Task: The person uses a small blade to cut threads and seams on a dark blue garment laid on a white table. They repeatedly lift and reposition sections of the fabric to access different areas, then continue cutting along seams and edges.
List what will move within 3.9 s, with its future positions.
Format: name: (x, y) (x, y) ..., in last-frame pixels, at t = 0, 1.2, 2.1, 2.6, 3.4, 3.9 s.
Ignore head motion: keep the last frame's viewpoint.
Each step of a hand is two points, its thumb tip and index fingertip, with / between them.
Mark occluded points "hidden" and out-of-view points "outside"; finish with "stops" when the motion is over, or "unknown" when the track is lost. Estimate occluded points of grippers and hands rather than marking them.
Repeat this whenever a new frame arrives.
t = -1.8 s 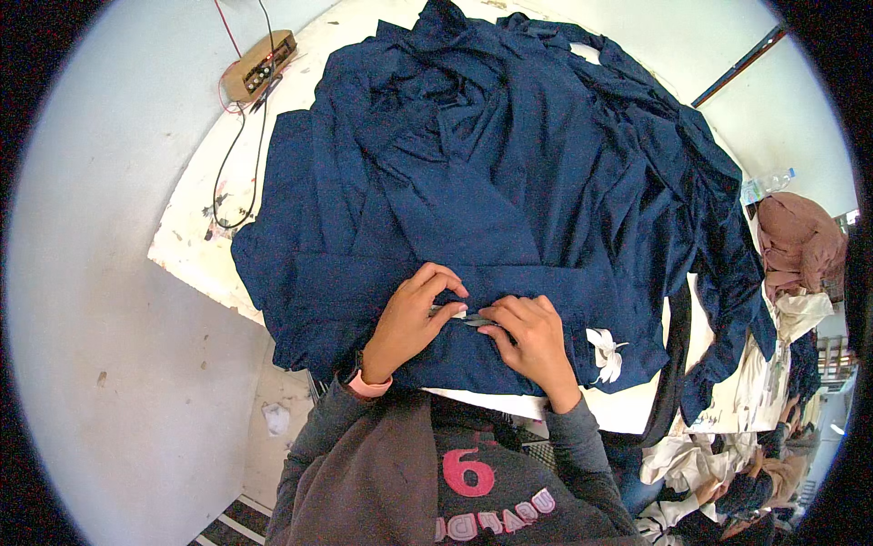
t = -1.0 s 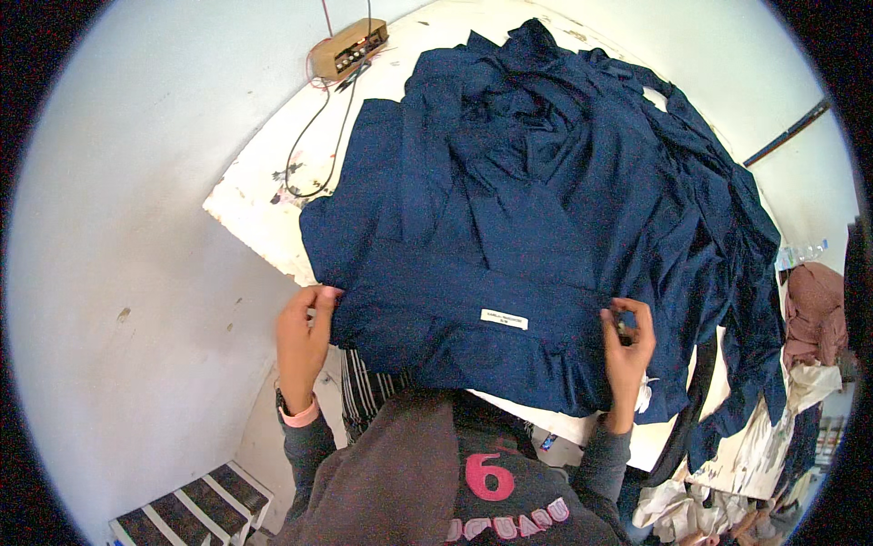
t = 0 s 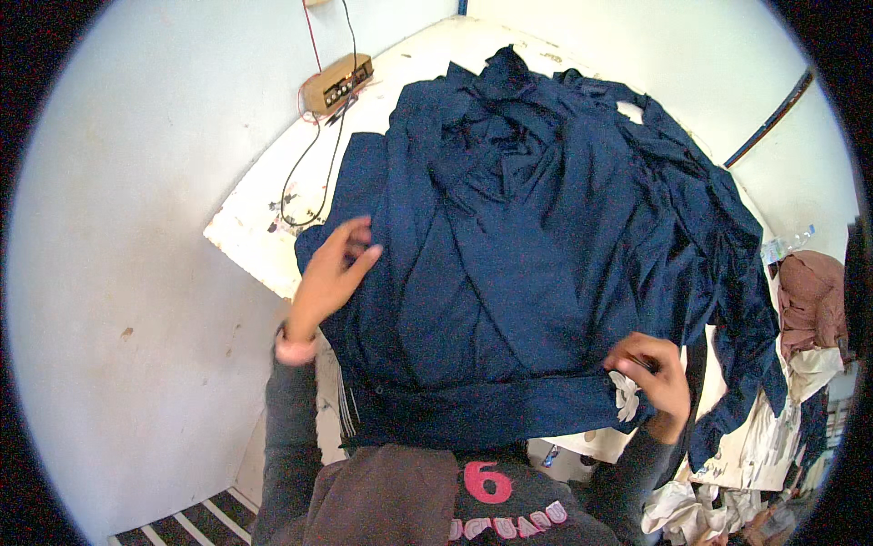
dark blue shirt: (498, 259) (504, 246) (507, 248) stops
small black thread snips: (641, 362) (515, 362) (517, 343) (493, 344) (522, 336) (518, 354)
left hand: (375, 249)/(369, 223) (386, 252)/(374, 242) (436, 306)/(414, 264) (445, 312)/(410, 271) (453, 356)/(450, 340) (414, 289)/(428, 257)
right hand: (611, 371)/(609, 363) (495, 369)/(494, 340) (494, 348)/(515, 323) (482, 350)/(494, 335) (508, 338)/(498, 318) (478, 347)/(491, 356)

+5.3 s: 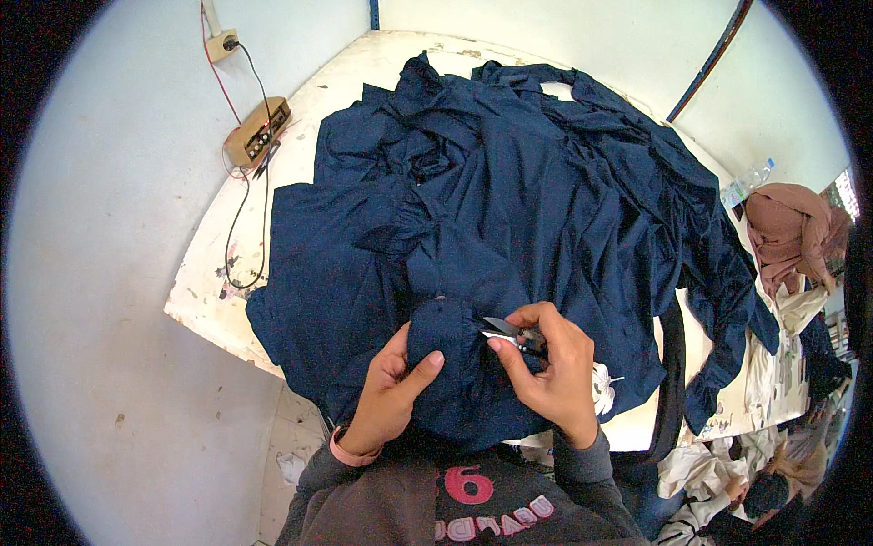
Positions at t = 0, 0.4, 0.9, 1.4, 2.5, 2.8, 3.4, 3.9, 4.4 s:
dark blue shirt: (457, 259) (460, 262) (457, 264) (453, 269) stops
small black thread snips: (513, 334) (494, 333) (538, 357) (494, 357) (447, 379) (516, 378) (446, 362) (443, 399) (483, 365)
left hand: (440, 353)/(443, 312) (446, 358)/(445, 315) (428, 343)/(416, 295) (376, 319)/(341, 269) (421, 386)/(393, 320) (409, 374)/(379, 309) (408, 367)/(391, 311) (391, 356)/(366, 318) (373, 344)/(354, 319)
right hand: (493, 344)/(514, 329) (481, 342)/(496, 330) (493, 351)/(520, 337) (457, 360)/(467, 373) (428, 368)/(429, 356) (475, 387)/(475, 378) (443, 368)/(444, 346) (433, 404)/(431, 385) (443, 363)/(454, 350)

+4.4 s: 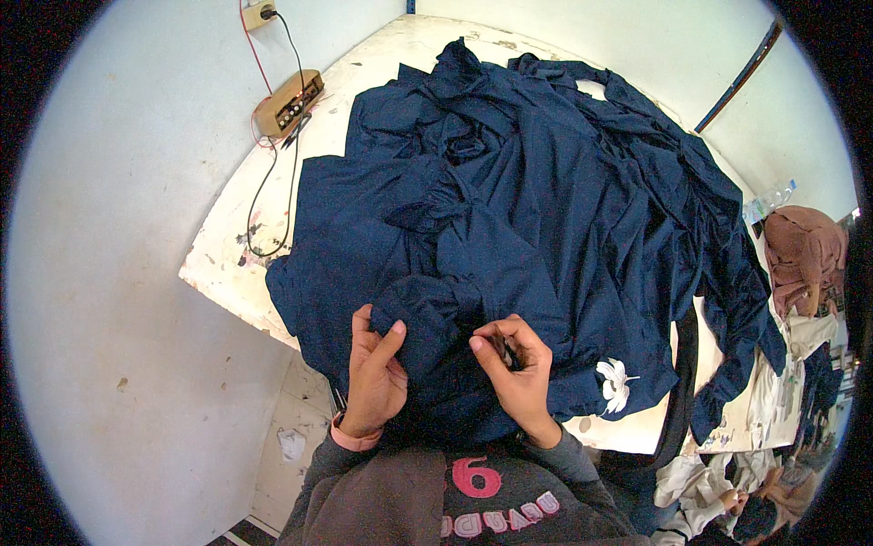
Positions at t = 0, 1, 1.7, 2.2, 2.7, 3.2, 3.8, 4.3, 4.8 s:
small black thread snips: (507, 351) (496, 365) (568, 338) (526, 341) (528, 353) (519, 352) (512, 356) (498, 354) (514, 345)
left hand: (398, 321)/(379, 295) (448, 363)/(462, 344) (442, 364)/(464, 336) (445, 354)/(475, 327) (442, 350)/(463, 340) (443, 350)/(467, 344) (444, 349)/(472, 344) (449, 359)/(461, 348) (452, 368)/(456, 338)
right hand: (467, 345)/(480, 333) (462, 361)/(482, 326) (529, 325)/(536, 306) (487, 341)/(508, 312) (501, 355)/(521, 344) (498, 351)/(517, 345) (496, 358)/(516, 349) (489, 359)/(508, 350) (493, 351)/(509, 334)

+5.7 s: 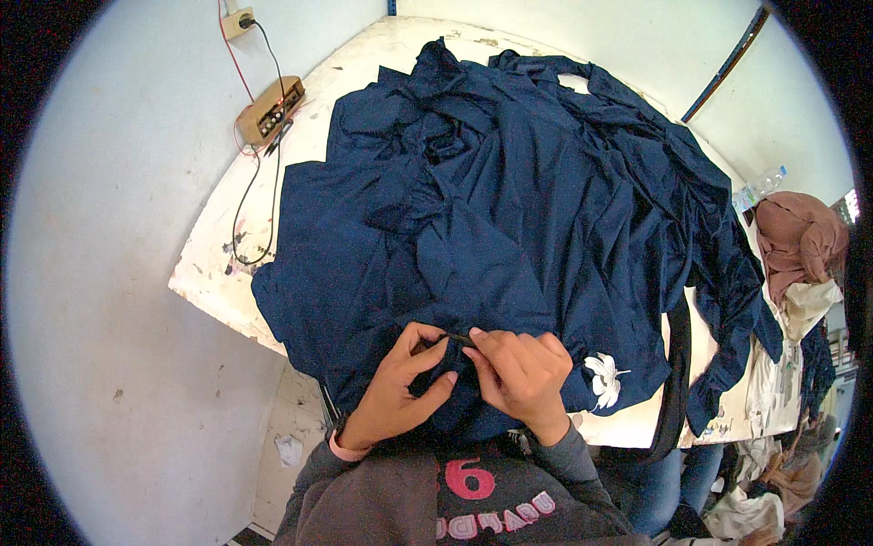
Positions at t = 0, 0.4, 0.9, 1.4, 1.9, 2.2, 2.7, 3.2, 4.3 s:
dark blue shirt: (465, 251) (469, 246) (465, 247) (467, 249) (463, 244) (460, 242) (462, 239) (467, 242) (475, 236)
small black thread snips: (467, 340) (485, 335) (530, 336) (476, 328) (489, 313) (493, 312) (435, 381) (438, 380) (460, 400)
left hand: (453, 378)/(455, 339) (450, 372)/(448, 337) (433, 377)/(441, 335) (362, 332)/(404, 315) (389, 320)/(350, 262) (423, 346)/(429, 308) (407, 358)/(415, 320) (416, 366)/(385, 348) (260, 296)/(243, 273)
right hand: (470, 350)/(477, 328) (480, 343)/(488, 323) (494, 330)/(524, 301) (451, 334)/(458, 326) (461, 320)/(463, 301) (458, 311)/(462, 299) (444, 375)/(423, 346) (441, 376)/(422, 343) (450, 371)/(445, 353)

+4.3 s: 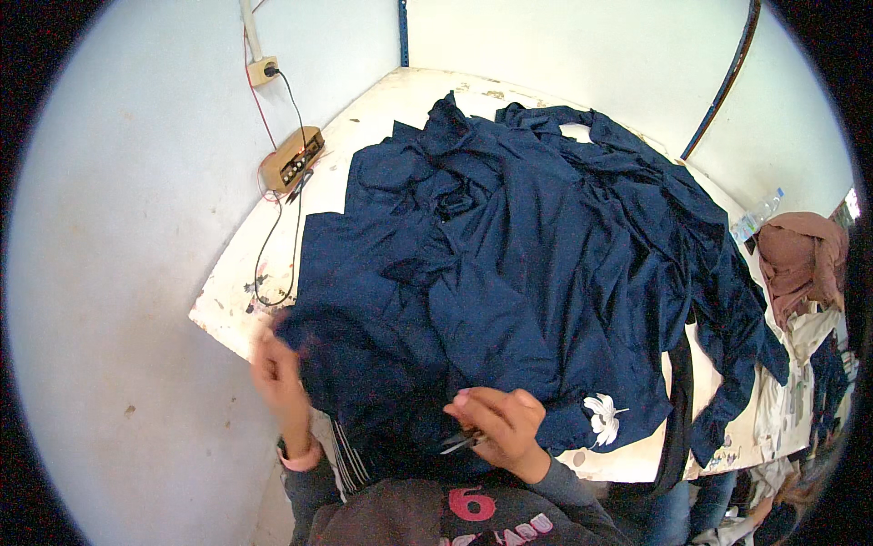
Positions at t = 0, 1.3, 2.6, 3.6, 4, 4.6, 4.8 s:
small black thread snips: (464, 440) (542, 371) (463, 380) (474, 387) (474, 386) (471, 390) (501, 386)
left hand: (284, 340)/(269, 317) (417, 370)/(418, 343) (428, 395)/(434, 381) (427, 391)/(441, 380) (432, 394)/(433, 390) (433, 389)/(433, 388) (438, 390)/(436, 389)
right hand: (456, 414)/(451, 397) (504, 350)/(518, 342) (447, 382)/(461, 374) (451, 380)/(466, 371) (450, 378)/(456, 371) (457, 378)/(463, 378) (469, 375)/(468, 374)

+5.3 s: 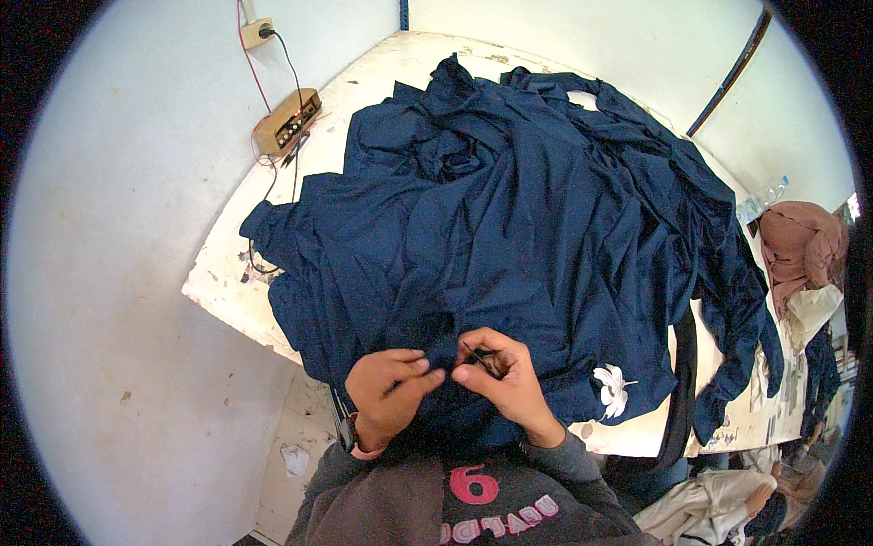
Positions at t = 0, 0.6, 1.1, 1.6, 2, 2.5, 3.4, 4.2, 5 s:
small black thread snips: (487, 362) (516, 351) (514, 353) (481, 389) (535, 374) (495, 368) (480, 375) (527, 365) (483, 376)
left hand: (439, 376)/(430, 376) (418, 342)/(378, 298) (426, 341)/(387, 304) (435, 349)/(426, 319) (427, 348)/(422, 319) (435, 364)/(449, 326) (446, 360)/(447, 310) (434, 366)/(443, 370) (425, 354)/(427, 324)
right hand: (451, 361)/(459, 359) (480, 355)/(483, 338) (496, 351)/(510, 329) (472, 386)/(469, 359) (502, 370)/(506, 369) (469, 372)/(486, 352) (486, 373)/(474, 358) (505, 368)/(520, 345) (478, 384)/(484, 353)

